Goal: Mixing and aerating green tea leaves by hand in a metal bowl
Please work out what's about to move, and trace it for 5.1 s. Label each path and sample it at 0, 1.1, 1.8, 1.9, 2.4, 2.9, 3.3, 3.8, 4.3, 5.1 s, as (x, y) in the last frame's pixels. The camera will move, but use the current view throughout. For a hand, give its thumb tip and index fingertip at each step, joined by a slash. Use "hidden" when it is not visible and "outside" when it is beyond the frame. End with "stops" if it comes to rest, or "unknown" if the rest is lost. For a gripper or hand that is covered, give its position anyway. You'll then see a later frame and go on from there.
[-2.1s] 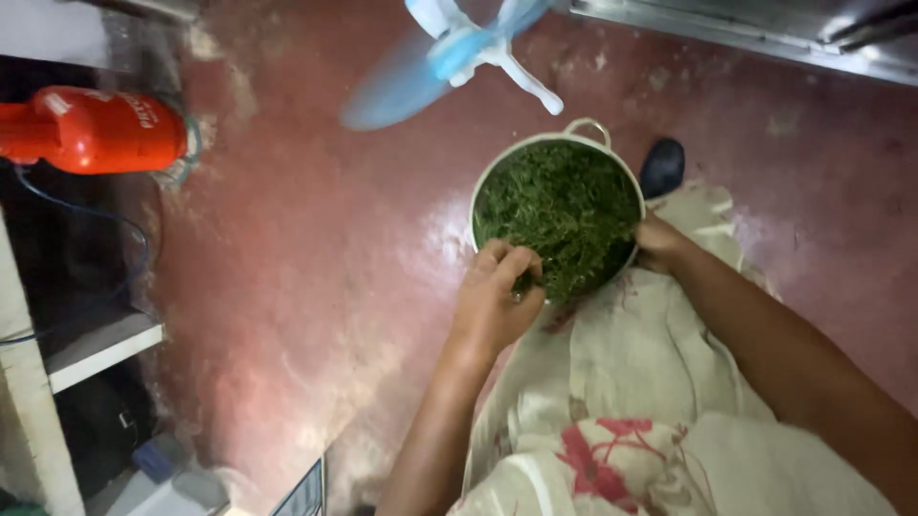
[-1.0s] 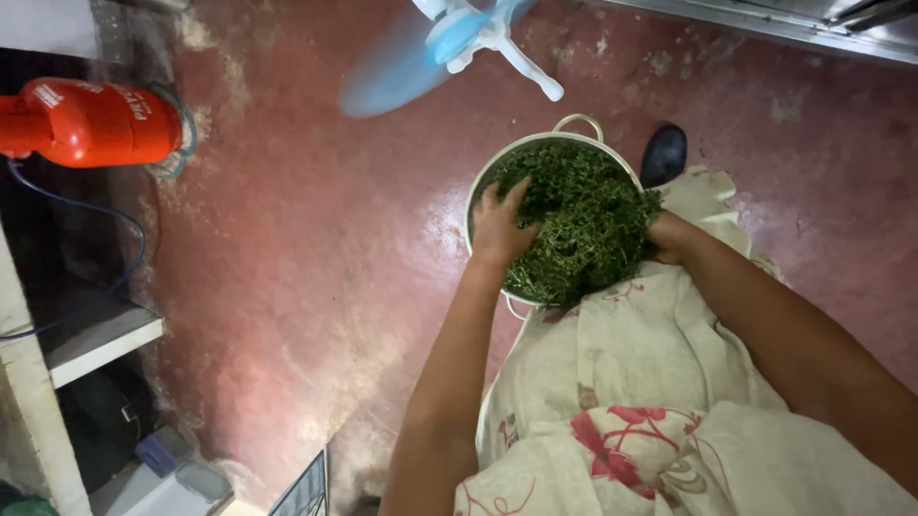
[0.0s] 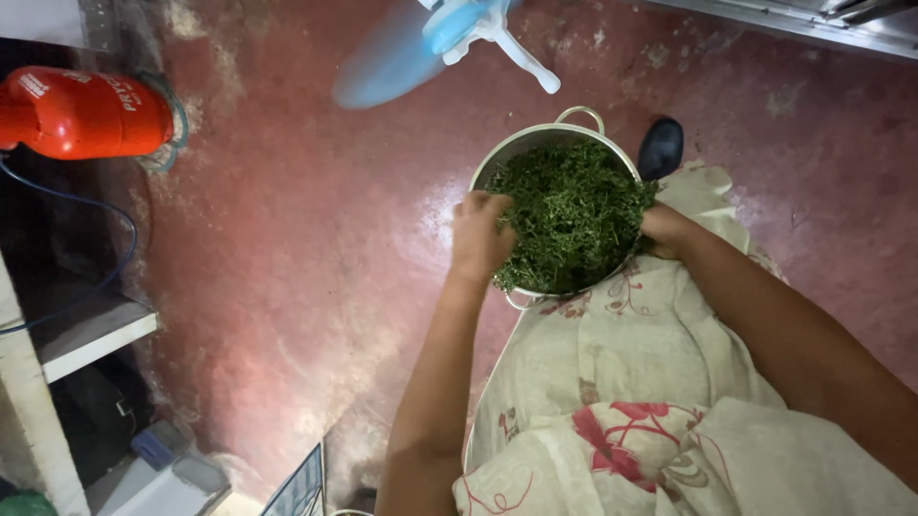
two-handled metal colander: (556, 211) (553, 211) (553, 217) (545, 217) (538, 219) (552, 211) stops
batch of green tea leaves: (565, 218) (565, 211) (549, 211) (536, 214) (535, 217) (549, 218) (555, 208) stops
left hand: (509, 229)/(513, 202) (530, 246)/(526, 195) (585, 243)/(599, 211) (613, 249)/(625, 212) (582, 256)/(581, 221) (482, 243)/(479, 211) (545, 271)/(546, 226) (511, 264)/(512, 243) (605, 255)/(620, 236) (562, 280)/(561, 223)
right hand: (608, 234)/(599, 206) (613, 235)/(603, 217) (606, 234)/(603, 204) (605, 234)/(601, 204) (604, 233)/(598, 196) (619, 231)/(607, 199) (622, 229)/(611, 218) (627, 238)/(615, 226) (611, 231)/(599, 208) (608, 225)/(598, 207)

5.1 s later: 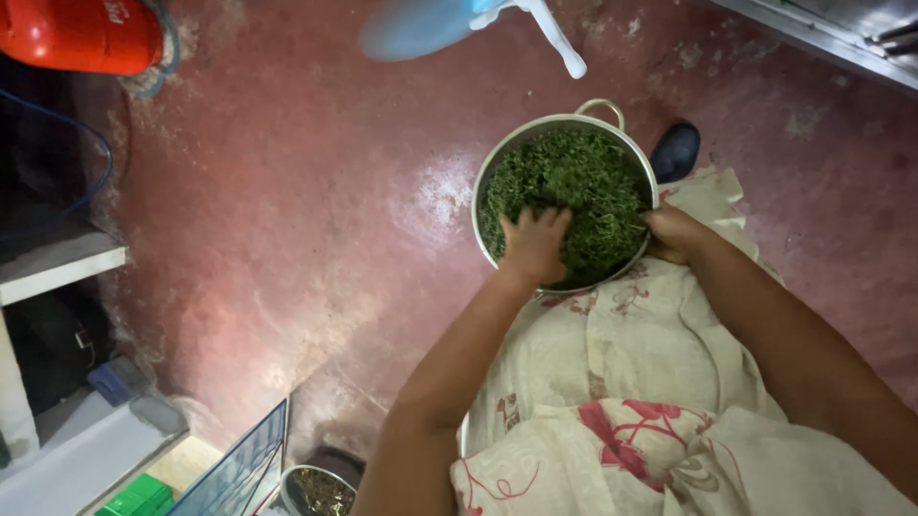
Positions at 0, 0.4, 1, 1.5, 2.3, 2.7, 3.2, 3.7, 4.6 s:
two-handled metal colander: (565, 204) (563, 206) (566, 202) (566, 197) (564, 196) (566, 194) (578, 159) (577, 148) (569, 175)
batch of green tea leaves: (568, 201) (571, 206) (576, 205) (573, 198) (574, 196) (575, 197) (581, 166) (577, 155) (569, 179)
left hand: (564, 270)/(571, 213) (562, 230)/(562, 209) (570, 208)/(552, 167) (570, 216)/(557, 178) (571, 221)/(561, 184) (565, 213)/(544, 173) (528, 201)/(506, 161) (507, 262)/(486, 242) (526, 237)/(518, 228)
right hand: (617, 221)/(610, 202) (618, 224)/(610, 199) (618, 211)/(612, 203) (622, 223)/(612, 204) (618, 207)/(612, 193) (621, 202)/(614, 191) (633, 187)/(642, 171) (622, 184)/(624, 173) (622, 194)/(619, 198)

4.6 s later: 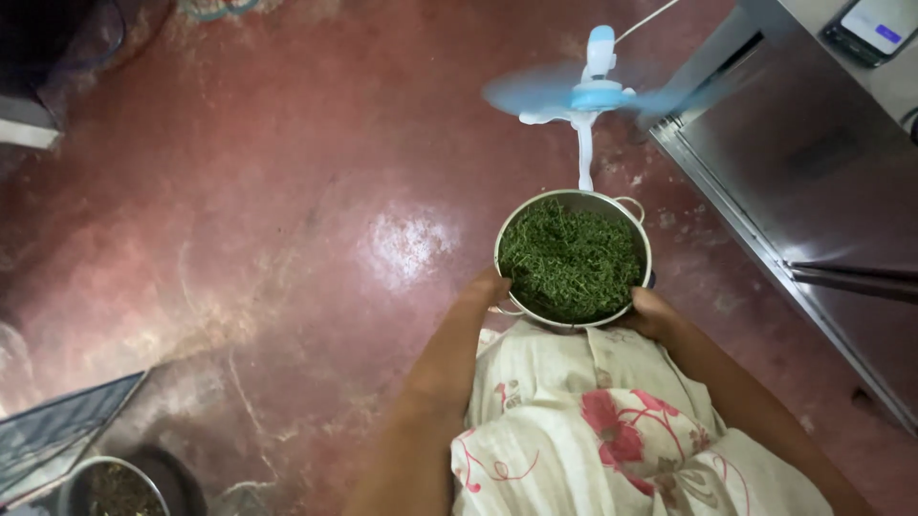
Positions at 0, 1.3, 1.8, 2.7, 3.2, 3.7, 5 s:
two-handled metal colander: (572, 258) (575, 266) (574, 269) (574, 270) (575, 274) (571, 272) (548, 273)
batch of green tea leaves: (571, 261) (572, 269) (571, 272) (569, 274) (580, 280) (575, 274) (560, 276)
left hand: (515, 292)/(508, 284) (522, 296)/(509, 294) (513, 300)/(511, 293) (518, 296)/(507, 293) (574, 295)/(544, 237) (541, 296)/(546, 270) (550, 270)/(535, 232)
right hand: (611, 289)/(603, 293) (611, 301)/(599, 301) (611, 304)/(599, 303) (609, 306)/(598, 305) (613, 311)/(600, 309) (611, 318)/(599, 310) (598, 310)/(592, 299)

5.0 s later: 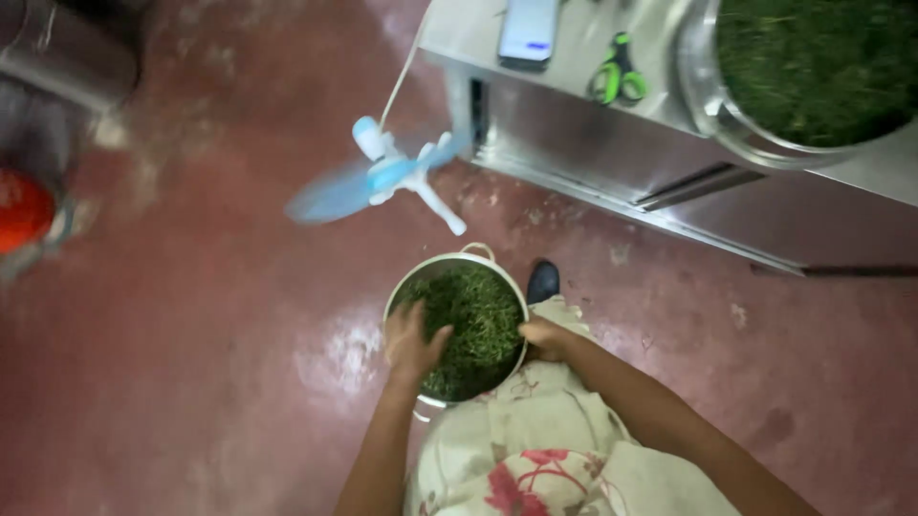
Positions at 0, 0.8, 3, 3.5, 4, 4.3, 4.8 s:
two-handled metal colander: (456, 328) (452, 326) hidden (462, 354) (421, 446) (406, 502) (483, 423)
empty steel pot: hidden hidden outside (737, 76) (588, 308) (529, 399) (430, 376)
batch of green tea leaves: (462, 328) (453, 330) hidden (463, 354) (424, 444) (410, 499) (488, 421)
left hand: (450, 329)/(419, 303) (424, 378)/(430, 382) unknown
right hand: (513, 336)/(506, 327) (509, 329)/(501, 329) outside unknown

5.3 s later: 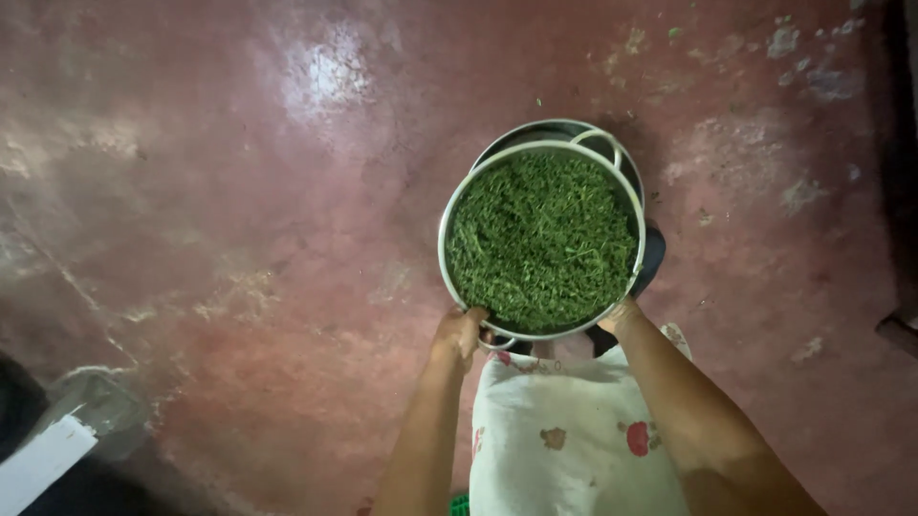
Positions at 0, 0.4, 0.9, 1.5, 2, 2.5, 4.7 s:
two-handled metal colander: (541, 239) (547, 221) (552, 220) (545, 206) (533, 223) stops
batch of green tea leaves: (541, 241) (547, 224) (552, 225) (543, 210) stops
left hand: (484, 311)/(483, 312) (495, 291)/(493, 291) (507, 287)/(499, 282) (484, 278)/(459, 272) (494, 272)/(453, 248) (515, 299)/(502, 280) (518, 434)/(502, 405)
right hand: (597, 300)/(592, 284) (598, 312)/(594, 291) (589, 304)/(586, 277) (618, 262)/(625, 237) (563, 245)/(576, 203) (594, 329)/(599, 296) outside

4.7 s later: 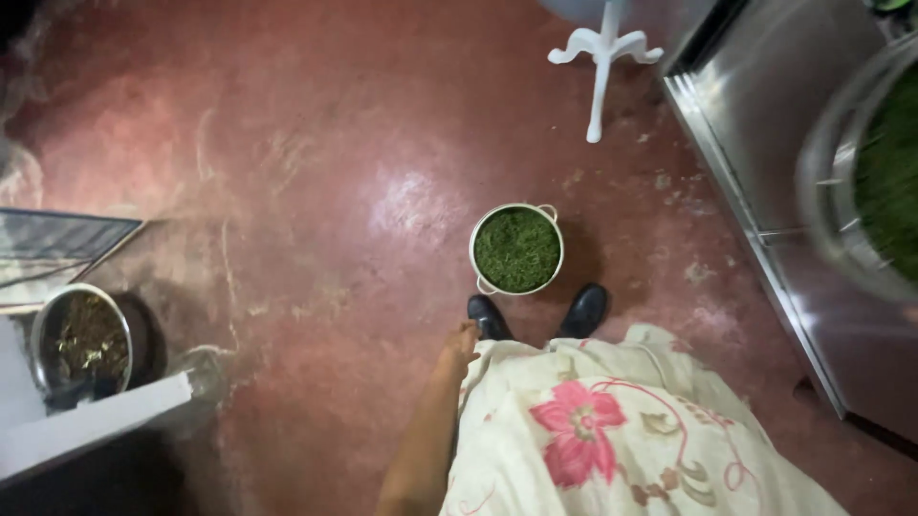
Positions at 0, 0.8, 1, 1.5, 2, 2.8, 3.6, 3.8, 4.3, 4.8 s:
wide steel bowl: (869, 172) (552, 269) (541, 273) (522, 273) (488, 278) (493, 282) (484, 275) (480, 275) (483, 277) (494, 284)
batch of green tea leaves: (889, 172) (553, 269) (541, 269) (523, 270) (489, 279) (491, 277) (486, 270) (481, 269) (482, 279) (499, 285)
left hand: (480, 326)/(476, 321) (444, 325)/(444, 325) (447, 318)/(449, 316) (425, 318)/(430, 312) (474, 296)/(473, 241) (470, 300)/(480, 286) (464, 313)/(488, 274) (468, 303)/(482, 292) (461, 272)/(470, 257) (446, 245)/(464, 229)
right hand: (888, 259)/(874, 254) (597, 303)/(622, 289) (582, 306)/(602, 299) (554, 314)/(572, 309) (520, 329)/(562, 315) (525, 332)/(568, 317) (521, 325)/(559, 305) (521, 325)/(551, 304) (521, 330)/(547, 303) (526, 334)/(564, 313)

